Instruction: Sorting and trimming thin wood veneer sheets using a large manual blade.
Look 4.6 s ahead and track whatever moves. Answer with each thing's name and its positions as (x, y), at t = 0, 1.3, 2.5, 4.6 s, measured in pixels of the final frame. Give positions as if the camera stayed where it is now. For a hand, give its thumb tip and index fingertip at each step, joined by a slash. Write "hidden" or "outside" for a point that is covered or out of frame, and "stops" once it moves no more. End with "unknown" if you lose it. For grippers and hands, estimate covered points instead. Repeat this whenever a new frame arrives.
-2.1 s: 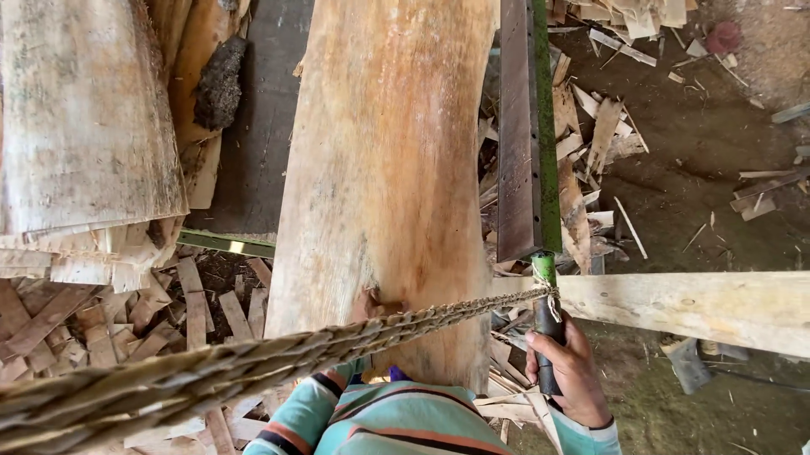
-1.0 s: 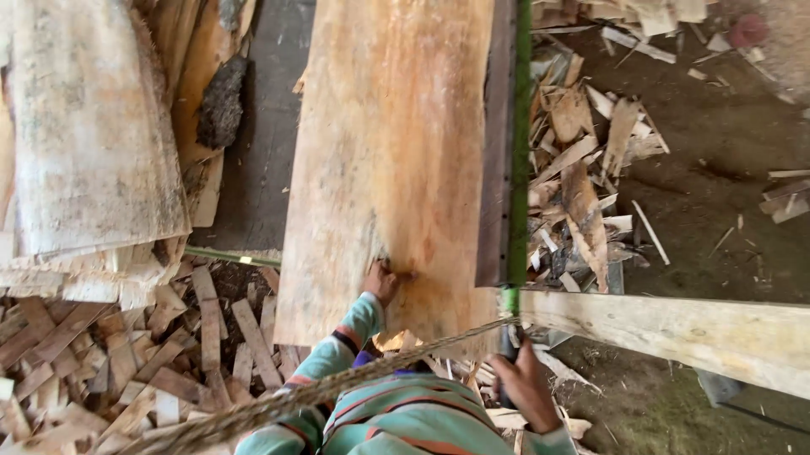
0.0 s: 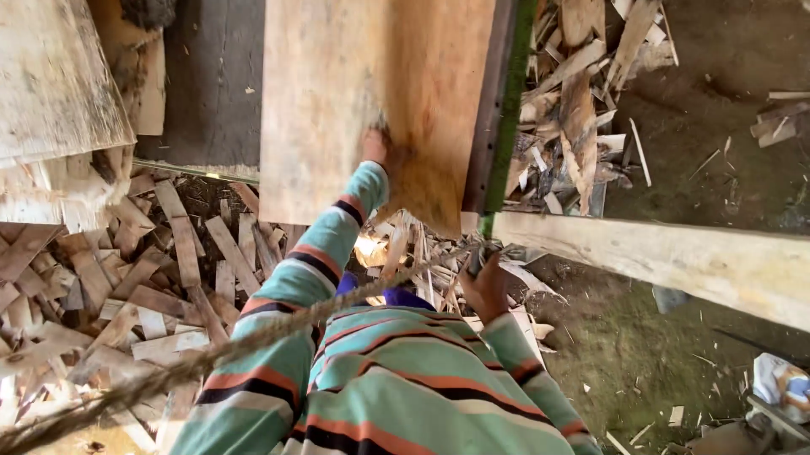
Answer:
wide notched orange-brown veneer sheet: (373, 95) (361, 93) (235, 52) outside
long green-backed cutting blade with black handle: (501, 107) (487, 55) stops
left hand: (413, 165)/(398, 151) (278, 243)/(276, 232) (73, 128)/(94, 121) outside
right hand: (466, 282)/(488, 267) (456, 284)/(465, 270) (276, 273)/(269, 269) (160, 171)/(160, 180)

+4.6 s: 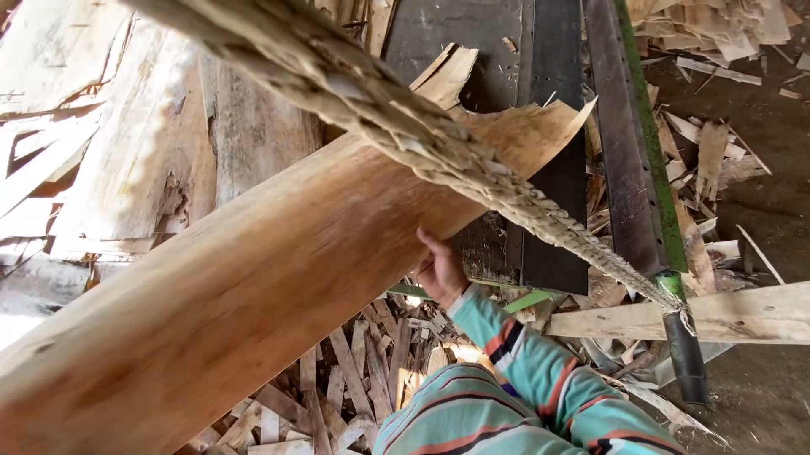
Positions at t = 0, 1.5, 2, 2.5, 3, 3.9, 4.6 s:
wide notched orange-brown veneer sheet: (272, 278) (257, 284) (277, 265) (258, 256) (212, 241) (272, 192) (259, 222)
right hand: (420, 234)/(415, 241) (443, 311)/(435, 309) (415, 323)/(410, 323) (448, 192)/(468, 175) (442, 149)/(461, 143) (402, 100)/(421, 74) (460, 184)/(467, 190)

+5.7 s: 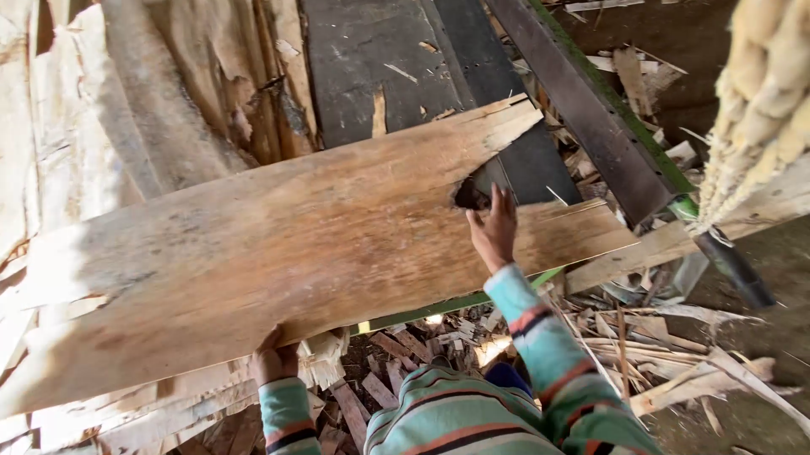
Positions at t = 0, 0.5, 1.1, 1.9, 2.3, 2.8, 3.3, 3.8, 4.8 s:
wide notched orange-brown veneer sheet: (285, 246) (311, 249) (329, 249) (364, 199) (380, 196) (460, 181) (460, 181) (460, 181) (336, 224)
long green-backed cutting blade with black handle: (589, 107) (589, 107) (589, 107) (651, 137) (638, 140) (648, 143) (640, 150) (627, 147) (626, 120)
left hand: (272, 327)/(273, 321) (301, 309)/(308, 303) (362, 289)/(369, 286) (354, 263)/(366, 266) (360, 266)/(364, 263) (591, 287)/(601, 271) outside/(772, 275) outside/(762, 283) (474, 256)/(475, 263)
right hand: (469, 212)/(499, 183) (580, 277)/(624, 265) (623, 257)/(642, 237) (725, 270)/(718, 241) (699, 283)/(710, 260) (702, 285)/(711, 255) (695, 296)/(694, 277) (722, 291)/(692, 305) (767, 268)/(718, 279)

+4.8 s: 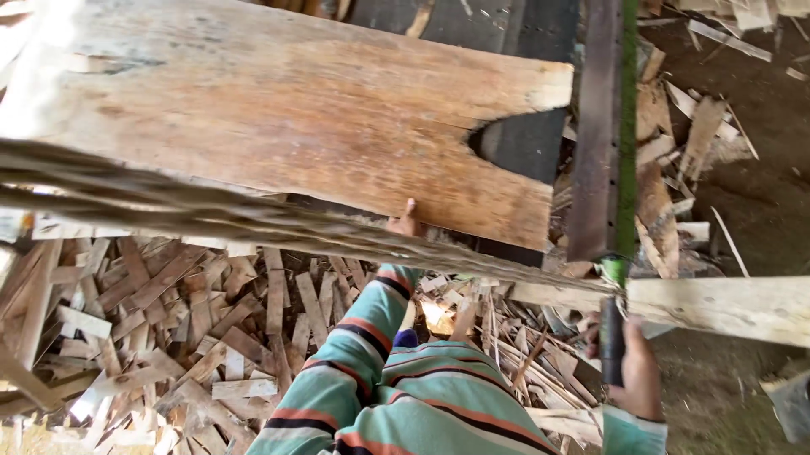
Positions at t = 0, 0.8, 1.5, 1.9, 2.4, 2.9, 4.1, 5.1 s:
wide notched orange-brown veneer sheet: (285, 107) (259, 191) (211, 171) (23, 175) outside stops
long green-backed cutting blade with black handle: (605, 133) (581, 56) stops
narrow tapered pale veneer sheet: outside outside outside outside outside outside (196, 58) (210, 54)
left hand: (409, 201)/(410, 211) (285, 266)/(285, 265) (200, 244)/(200, 234) outside/(5, 244) outside (220, 249)/(223, 238) (198, 174)/(202, 184) (210, 178)/(210, 168)
right hand: (632, 319)/(595, 314) (460, 178)/(492, 148) (419, 164)/(423, 153) (262, 118)/(267, 109) outside (288, 294)/(294, 284) (216, 188)/(227, 159) (144, 153)/(137, 114)

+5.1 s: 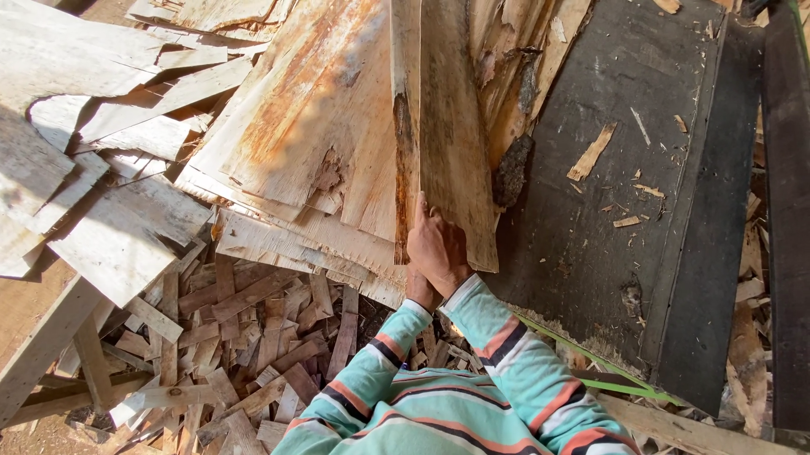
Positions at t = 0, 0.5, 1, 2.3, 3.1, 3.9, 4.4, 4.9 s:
narrow tapered pale veneer sheet: (453, 126) (465, 127) (541, 141) (635, 246) (751, 255) (571, 291) (517, 291) (597, 315)
grey-white veneer sheet with dark edge: (406, 126) (419, 133) (459, 135) (453, 133) (449, 160) stops
small ragged veneer scrap: hidden hidden hidden (600, 49) hidden (545, 50) (427, 20) (371, 59)
left hand: (448, 259)/(438, 243) (442, 245)/(451, 235) (438, 264)/(407, 227) (480, 233)/(467, 202) (737, 326)/(727, 291) (551, 352)/(549, 313) (506, 388)/(495, 353) (597, 439)/(584, 395)
right hand: (419, 225)/(431, 186) (436, 221)/(444, 186) (579, 216)/(586, 197) (673, 393)/(671, 389) outside outside outside outside

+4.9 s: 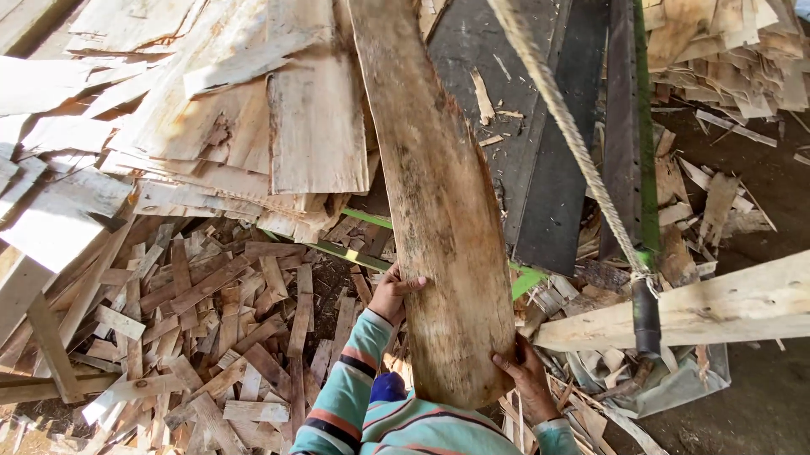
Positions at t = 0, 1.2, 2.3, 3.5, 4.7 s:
long green-backed cutting blade with black handle: (629, 133) (629, 133) (629, 133) (652, 187) (623, 201)
narrow tapered pale veneer sheet: (437, 202) (557, 213) (587, 201) (578, 185) (579, 186)
left hand: (424, 279)/(420, 256) (506, 324)/(499, 316) (533, 283)/(508, 267) (520, 223)/(519, 223) (534, 243)/(529, 222)
right hand: (496, 357)/(511, 331) (601, 353)/(607, 339) (552, 334)/(549, 324) (656, 334)/(666, 318) (587, 350)/(603, 338)

